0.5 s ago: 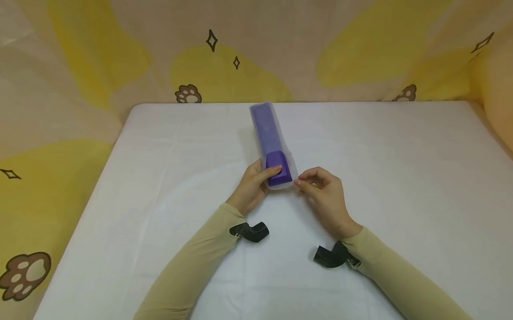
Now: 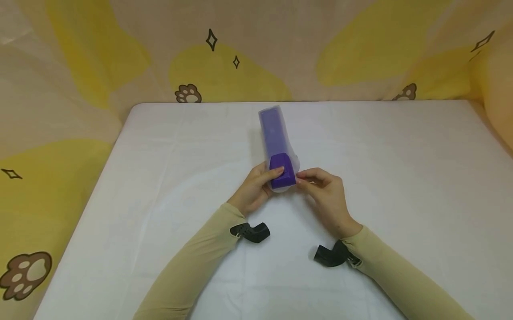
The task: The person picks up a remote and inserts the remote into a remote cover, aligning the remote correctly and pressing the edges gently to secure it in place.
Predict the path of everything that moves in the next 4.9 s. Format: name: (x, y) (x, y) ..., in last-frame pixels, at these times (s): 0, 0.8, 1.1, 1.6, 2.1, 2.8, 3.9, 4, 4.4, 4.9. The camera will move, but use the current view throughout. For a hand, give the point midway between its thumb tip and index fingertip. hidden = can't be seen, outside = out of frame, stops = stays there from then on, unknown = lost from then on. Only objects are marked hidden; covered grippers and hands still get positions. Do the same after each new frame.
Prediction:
purple and white remote control: (277, 149) (279, 152) (277, 153) (275, 150) (282, 148) (301, 161) (314, 155) (316, 155) (319, 157) (323, 158)
translucent silicone remote cover: (278, 149) (280, 153) (278, 154) (276, 151) (282, 149) (301, 162) (313, 157) (315, 157) (318, 160) (321, 161)
left hand: (281, 164) (283, 166) (282, 165) (283, 166) (287, 169) (298, 184) (303, 200) (304, 201) (305, 202) (292, 203)
right hand: (294, 179) (297, 181) (295, 186) (291, 194) (294, 187) (303, 167) (309, 159) (311, 157) (314, 154) (319, 155)

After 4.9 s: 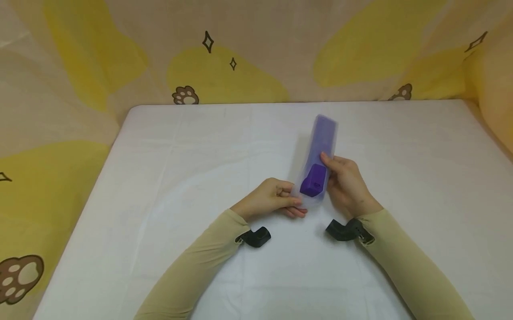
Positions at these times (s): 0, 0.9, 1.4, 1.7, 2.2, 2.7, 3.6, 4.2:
purple and white remote control: (319, 158) (322, 154) (317, 155) (318, 154) (310, 154) (309, 155) (300, 160) (290, 162)
translucent silicone remote cover: (317, 161) (321, 157) (317, 157) (317, 156) (310, 155) (309, 156) (300, 160) (290, 162)
left hand: (289, 203) (289, 201) (288, 203) (289, 200) (290, 178) (288, 173) stops
right hand: (315, 155) (319, 153) (312, 156) (312, 154) (306, 156) (305, 159) (304, 165) (297, 167)

